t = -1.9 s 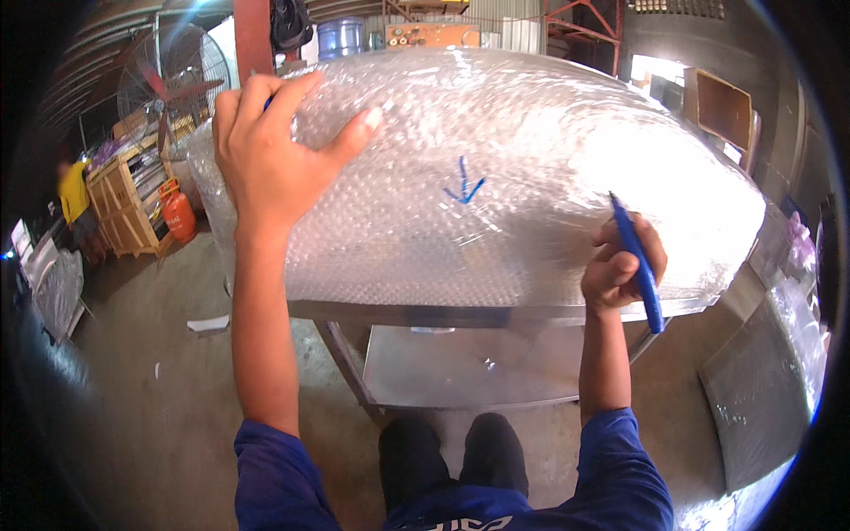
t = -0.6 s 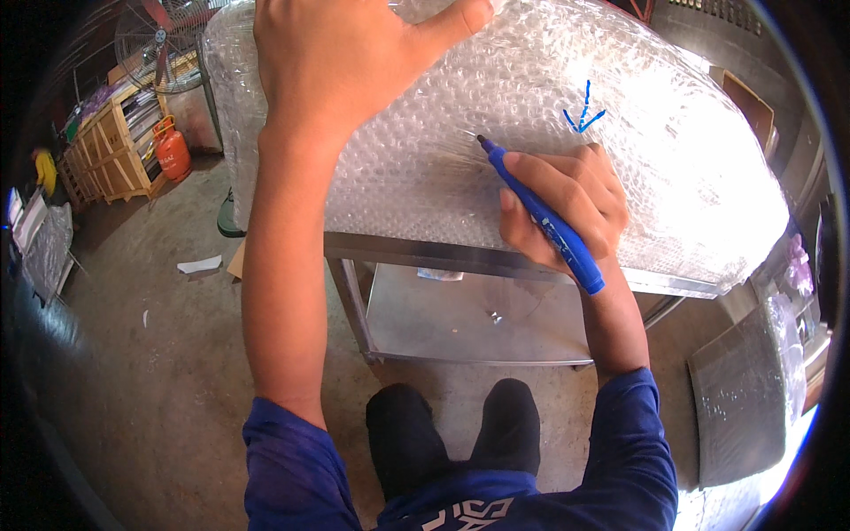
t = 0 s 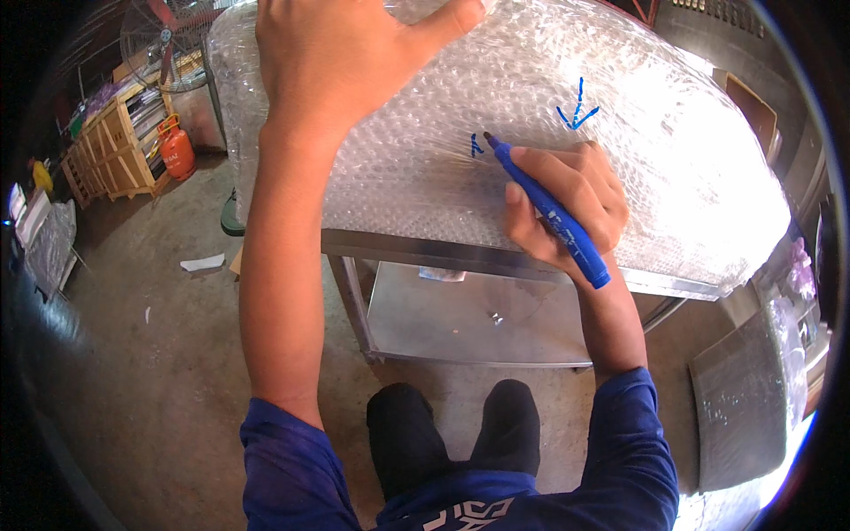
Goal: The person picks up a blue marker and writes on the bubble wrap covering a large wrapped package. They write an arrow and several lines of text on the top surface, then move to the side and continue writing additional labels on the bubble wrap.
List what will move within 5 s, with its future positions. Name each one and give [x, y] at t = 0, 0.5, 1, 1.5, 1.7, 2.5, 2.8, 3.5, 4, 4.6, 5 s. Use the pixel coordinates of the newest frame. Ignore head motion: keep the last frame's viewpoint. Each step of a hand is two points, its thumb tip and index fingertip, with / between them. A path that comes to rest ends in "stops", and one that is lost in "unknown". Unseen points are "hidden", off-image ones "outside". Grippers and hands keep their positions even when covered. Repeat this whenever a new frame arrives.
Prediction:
blue marker: [549, 211] [558, 218] [565, 227] [569, 217] [572, 221] [586, 223] [587, 227] [595, 226] [601, 223] [602, 230] [610, 224]
left hand: [474, 10]/outside [457, 6]/outside [473, 12]/outside [458, 7]/outside [451, 6]/outside [450, 1]/outside [449, 3]/outside [441, 9]/outside stops
right hand: [519, 183]/[524, 160] [530, 183]/[537, 161] [530, 187]/[537, 171] [539, 184]/[546, 160] [540, 183]/[546, 162] [557, 190]/[567, 167] [551, 189]/[557, 166] [568, 190]/[578, 170] [577, 186]/[587, 167] [579, 193]/[589, 175] [585, 190]/[594, 174]

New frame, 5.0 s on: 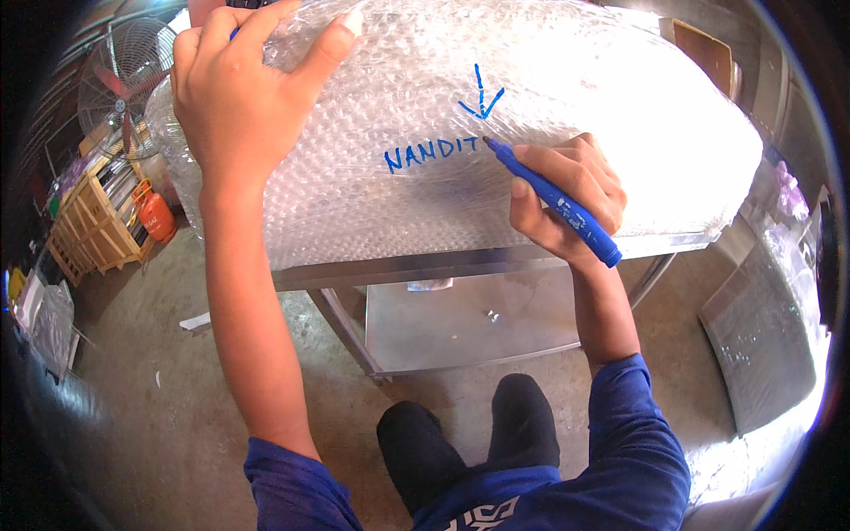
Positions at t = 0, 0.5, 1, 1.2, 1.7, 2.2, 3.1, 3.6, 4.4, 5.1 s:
blue marker: [554, 200] [595, 202] [600, 198] [591, 204] [607, 201] [605, 201] [624, 196] [620, 198] [664, 195] [648, 192]
left hand: [335, 38]/[296, 9] [334, 36]/[293, 8] [337, 40]/[290, 13] [338, 40]/[290, 13] [334, 40]/[287, 13] [327, 41]/[285, 14] [319, 41]/[281, 15] [315, 42]/[280, 13] [297, 46]/[265, 18] [294, 44]/[258, 21]
right hand: [521, 173]/[524, 154] [560, 168]/[575, 147] [570, 173]/[576, 154] [562, 176]/[568, 156] [574, 175]/[583, 156] [572, 176]/[578, 155] [596, 173]/[600, 154] [588, 173]/[595, 155] [639, 172]/[641, 157] [624, 174]/[628, 156]

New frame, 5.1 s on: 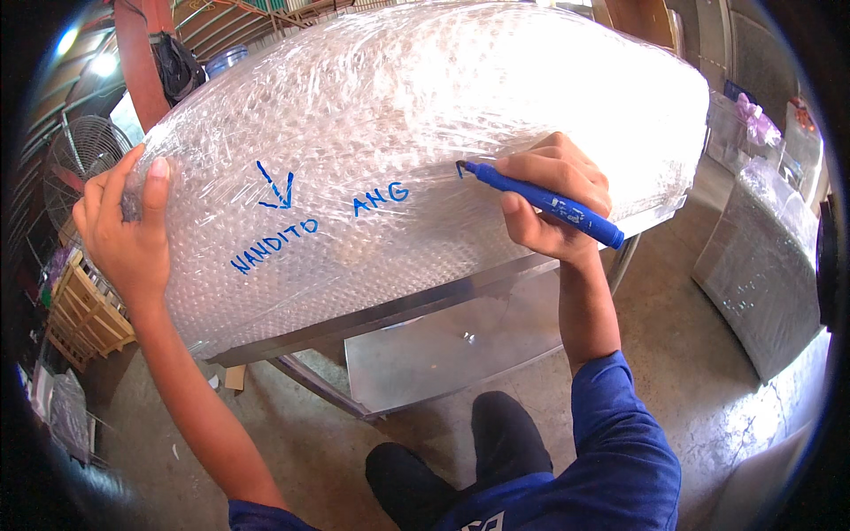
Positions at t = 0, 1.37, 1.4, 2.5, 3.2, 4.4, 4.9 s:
blue marker: [542, 200] [568, 204] [566, 204] [580, 190] [575, 195] [582, 189] [611, 193]
right hand: [504, 189]/[506, 166] [529, 190]/[527, 163] [528, 189]/[526, 163] [544, 178]/[549, 155] [535, 180]/[542, 158] [550, 172]/[555, 154] [580, 176]/[582, 156]

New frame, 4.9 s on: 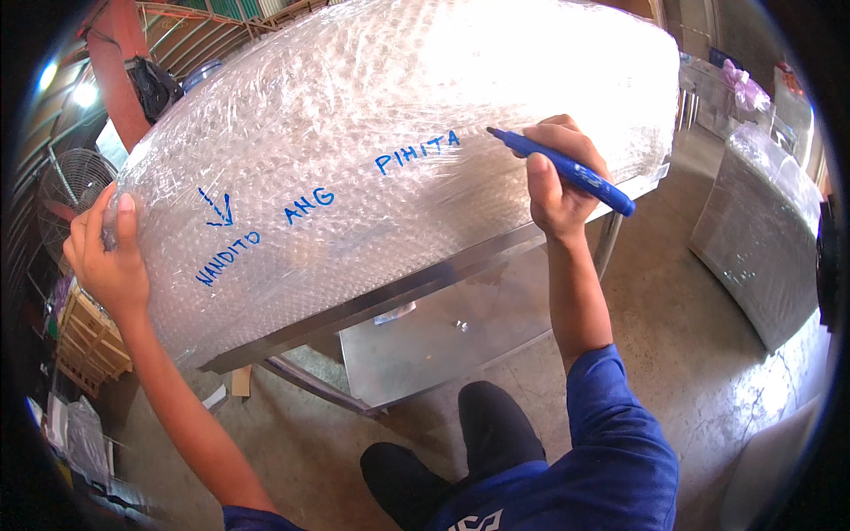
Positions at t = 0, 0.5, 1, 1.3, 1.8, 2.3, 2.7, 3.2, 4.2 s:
blue marker: [563, 167] [543, 167] [560, 165] [571, 167] [628, 115] outside outside stops
left hand: [127, 201]/[110, 187] [127, 202]/[109, 188] [129, 200]/[111, 187] [132, 199]/[112, 186] [141, 196]/[117, 185] [150, 193]/[120, 182] [149, 193]/[121, 182] [146, 193]/[120, 181] [135, 194]/[118, 177]
right hand: [524, 153]/[527, 131] [506, 153]/[508, 134] [524, 152]/[527, 127] [546, 153]/[547, 128] [599, 84]/[583, 57] outside outside stops

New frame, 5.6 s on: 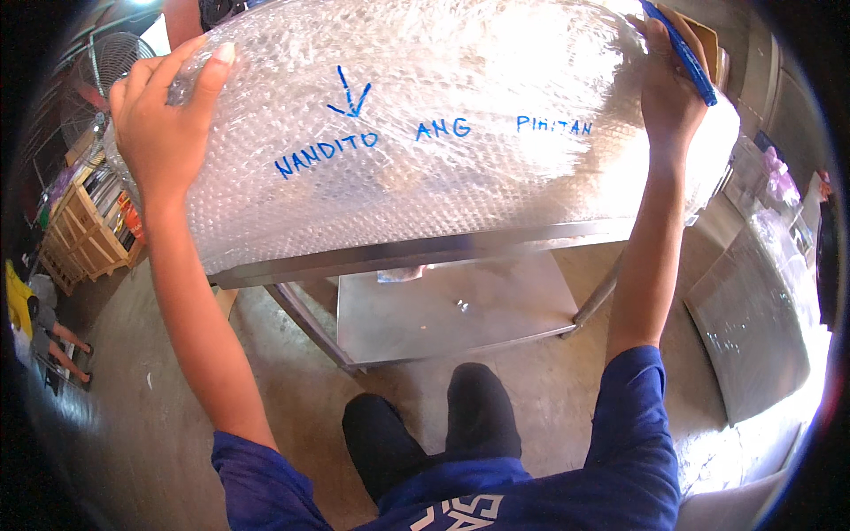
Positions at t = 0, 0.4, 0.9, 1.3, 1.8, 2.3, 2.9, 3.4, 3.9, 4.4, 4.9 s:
blue marker: [681, 50] [687, 69] [698, 96] [696, 469] [732, 433] [778, 239] outside outside outside outside [308, 18]
left hand: [227, 63]/[201, 44] [233, 94]/[206, 62] [224, 109]/[214, 79] [384, 463]/[370, 483] [659, 350]/[638, 375] [583, 391]/[561, 410] [146, 355]/[159, 371] [139, 219]/[164, 186] [169, 168]/[178, 164] [273, 54]/[278, 55] [298, 58]/[296, 55]
right hand: [653, 28]/[658, 14] [668, 48]/[664, 39] [694, 79]/[683, 82] [701, 432]/[687, 436] [736, 419]/[721, 432] [778, 222]/[769, 225] outside outside outside outside [299, 23]/[305, 25]

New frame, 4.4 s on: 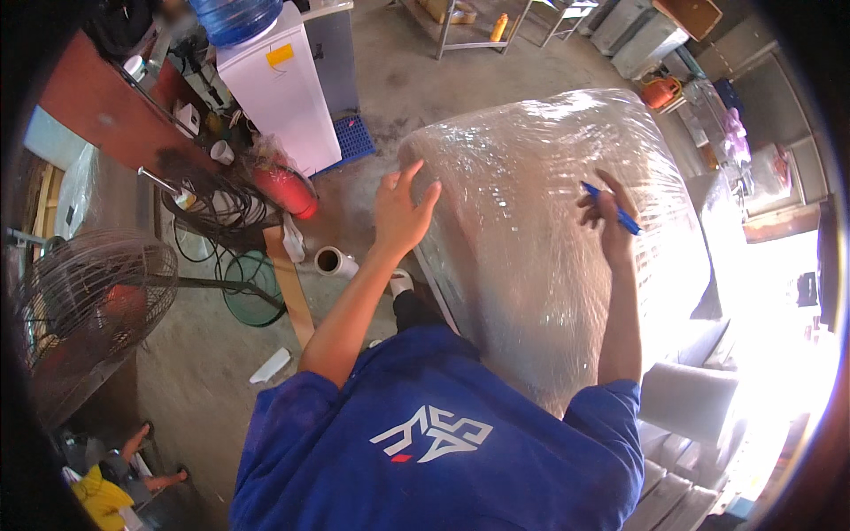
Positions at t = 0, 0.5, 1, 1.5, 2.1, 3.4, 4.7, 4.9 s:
blue marker: [611, 208] [494, 145] [493, 141] [484, 142] [488, 140] stops
blue marker cap: hidden hidden [403, 167] [401, 167] [402, 166] [402, 167] [407, 170] [421, 173]
left hand: [434, 192]/[416, 168] [441, 165]/[412, 140] [442, 164]/[415, 139] [440, 163]/[414, 139] [440, 163]/[415, 140] [442, 164]/[416, 139] [454, 170]/[423, 139] [468, 180]/[440, 143]
right hand: [607, 192]/[597, 174] [473, 145]/[469, 135] [475, 148]/[469, 142] [467, 154]/[463, 147] [469, 152]/[466, 147] stops

